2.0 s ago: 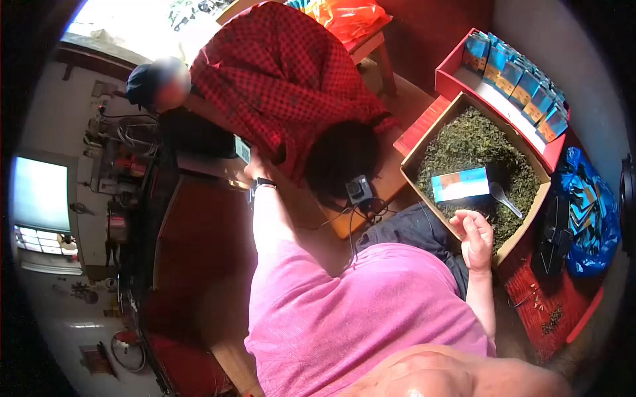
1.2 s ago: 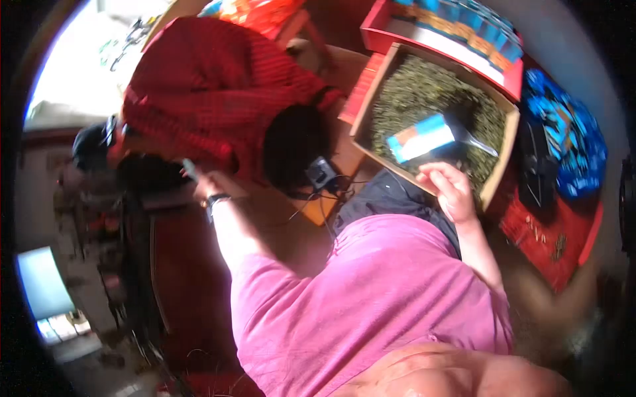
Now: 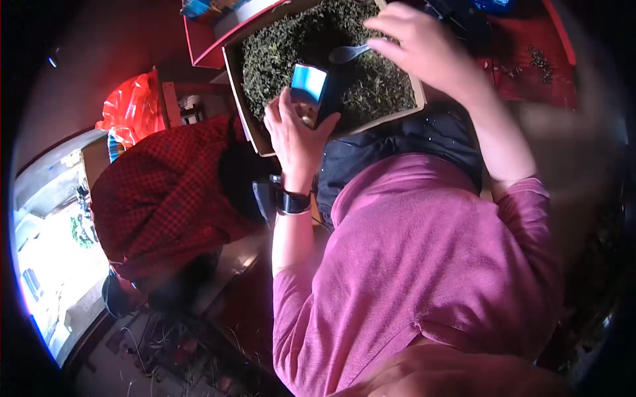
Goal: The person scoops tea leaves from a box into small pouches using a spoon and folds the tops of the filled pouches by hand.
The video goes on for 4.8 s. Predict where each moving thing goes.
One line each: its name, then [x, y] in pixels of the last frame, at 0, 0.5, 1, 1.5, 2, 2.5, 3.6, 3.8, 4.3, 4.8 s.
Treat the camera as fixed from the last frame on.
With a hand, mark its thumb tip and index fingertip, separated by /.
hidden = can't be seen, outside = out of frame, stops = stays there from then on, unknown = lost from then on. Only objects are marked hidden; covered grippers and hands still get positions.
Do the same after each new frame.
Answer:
blue and orange tea pouch: [307, 92] [299, 89] [287, 92] [296, 90] [299, 90] stops
clear plastic spoon: [352, 53] [338, 47] [338, 39] [349, 57] [330, 45] [291, 85] [338, 41] [304, 65] [356, 64] [344, 40]
left hand: [334, 116]/[286, 89] [319, 107]/[285, 91] [312, 106]/[270, 90] [317, 106]/[277, 88] [318, 106]/[281, 86] stops
right hand: [374, 40]/[367, 22] [361, 43]/[361, 38] [340, 32]/[341, 30] [350, 43]/[347, 49] [345, 21]/[334, 30] [316, 106]/[297, 97] [362, 19]/[349, 23] [324, 79]/[315, 67] [358, 56]/[359, 54] [361, 21]/[352, 27]

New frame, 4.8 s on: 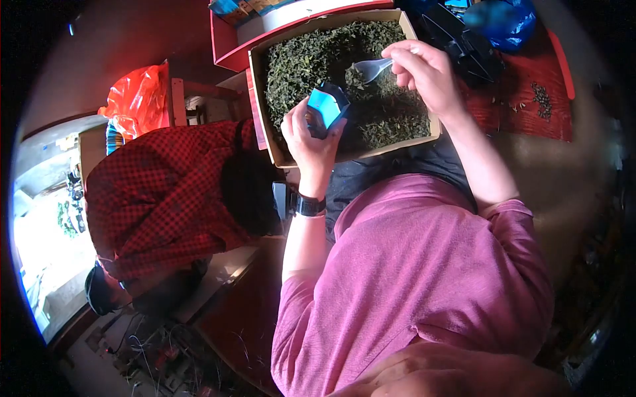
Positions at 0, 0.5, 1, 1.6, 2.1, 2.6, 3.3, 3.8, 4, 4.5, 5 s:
blue and orange tea pouch: [326, 107] [326, 108] [326, 109] [326, 109] [327, 109] [324, 112] [324, 110] [325, 111] [323, 112] [311, 122] [334, 98]
clear plastic spoon: [375, 67] [364, 61] [373, 77] [350, 69] [374, 73] [335, 95] [376, 77] [354, 80] [343, 81] [382, 86] [382, 86]
left hand: [340, 124]/[309, 99] [340, 125]/[307, 99] [342, 121]/[307, 101] [341, 125]/[308, 100] [340, 125]/[309, 99] [341, 124]/[308, 98] [340, 121]/[306, 101] [341, 125]/[308, 101] [341, 125]/[306, 101] [341, 123]/[299, 110] [349, 128]/[301, 106]
right hand: [393, 53]/[383, 56] [382, 63]/[378, 54] [384, 61]/[379, 66] [374, 78]/[368, 68] [384, 58]/[378, 63] [356, 112]/[349, 101] [382, 70]/[383, 71] [378, 78]/[369, 69] [369, 97]/[361, 85] [365, 111]/[358, 79] [353, 108]/[352, 103]

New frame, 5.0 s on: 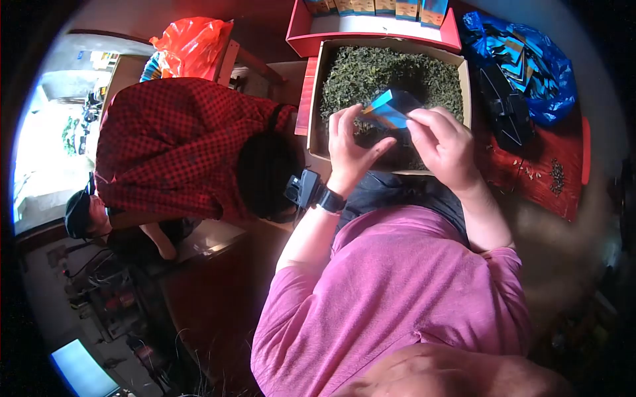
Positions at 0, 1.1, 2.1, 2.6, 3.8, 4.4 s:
blue and orange tea pouch: [391, 110] [411, 9] [408, 6] stops
left hand: [392, 141]/[359, 106] [357, 124]/[349, 109] [353, 120]/[349, 110] [356, 123]/[355, 121] stops
right hand: [411, 122]/[413, 117] outside outside [574, 310]/[460, 343] [515, 365]/outside [556, 160]/[544, 155]

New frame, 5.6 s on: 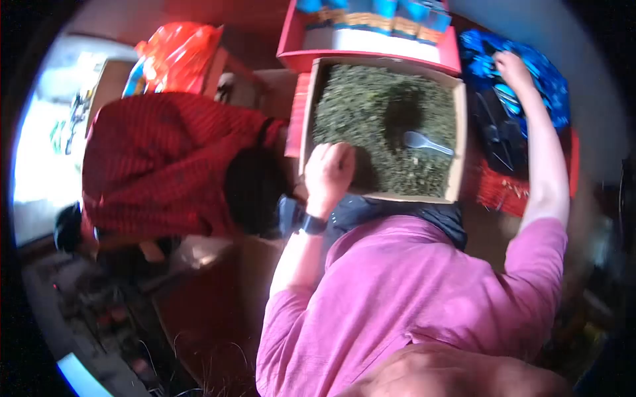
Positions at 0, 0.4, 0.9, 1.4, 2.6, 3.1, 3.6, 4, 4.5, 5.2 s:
blue and orange tea pouch: hidden [529, 65] [392, 143] [392, 162] [388, 155] [377, 158] [368, 156] [370, 151] [373, 146] [375, 145]
clear plastic spoon: [424, 142] [424, 142] [424, 142] [424, 142] [424, 142] [424, 142] [421, 142] [416, 131] [416, 140] [401, 140]
left hand: [348, 152]/[347, 151] [350, 153]/[348, 149] [379, 176]/[355, 129] [380, 176]/[369, 141] [386, 177]/[368, 140] [365, 166]/[368, 136] [377, 165]/[359, 133] stops
right hand: [497, 61]/[496, 59] [533, 58]/[535, 56] [424, 135]/[418, 138] [408, 152]/[403, 152] [384, 174]/[382, 158] [381, 183]/[384, 171] [433, 149]/[440, 137] [422, 129]/[424, 125] [426, 131]/[423, 133] [409, 158]/[410, 145]

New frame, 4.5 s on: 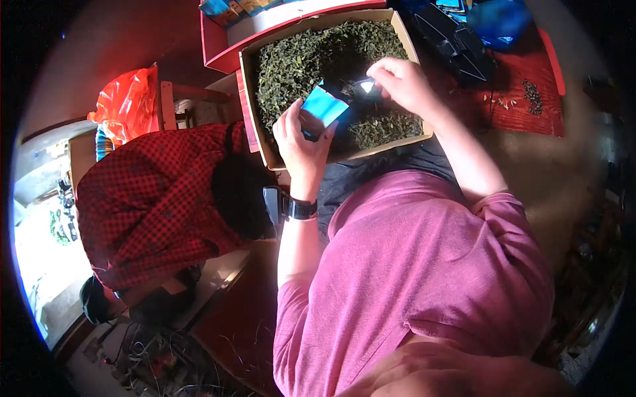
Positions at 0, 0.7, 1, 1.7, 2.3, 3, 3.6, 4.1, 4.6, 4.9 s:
clear plastic spoon: [367, 85] [339, 91] [372, 59] [355, 76] [361, 85] [342, 79] [366, 88] [349, 78] [363, 73] [363, 88]
right hand: [371, 72]/[370, 76] [354, 106]/[348, 92] [383, 58]/[380, 50] [378, 70]/[368, 63] [368, 80]/[365, 73] [363, 89]/[357, 75] [373, 76]/[372, 78] [372, 76]/[363, 69] [373, 77]/[371, 70] [372, 79]/[369, 75]

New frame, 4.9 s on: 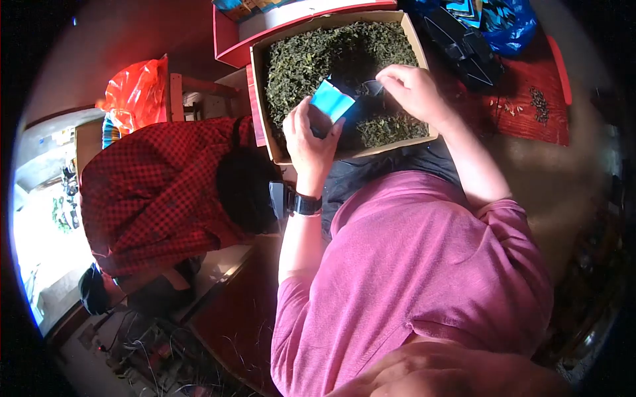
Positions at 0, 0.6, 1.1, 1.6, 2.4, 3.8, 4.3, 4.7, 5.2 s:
blue and orange tea pouch: [329, 106] [329, 106] [328, 106] [330, 105] [330, 107] [317, 118] [314, 117] [323, 114] [326, 112]
clear plastic spoon: [371, 87] [345, 87] [374, 91] [363, 70] [372, 91] [366, 72] [375, 75] [376, 87] [344, 96]
right hand: [380, 79]/[377, 75] [368, 94]/[362, 83] [381, 82]/[379, 80] [388, 67]/[378, 60] [380, 82]/[376, 78] [388, 72]/[383, 63] [387, 81]/[384, 74] [389, 75]/[384, 76] [371, 106]/[365, 94]

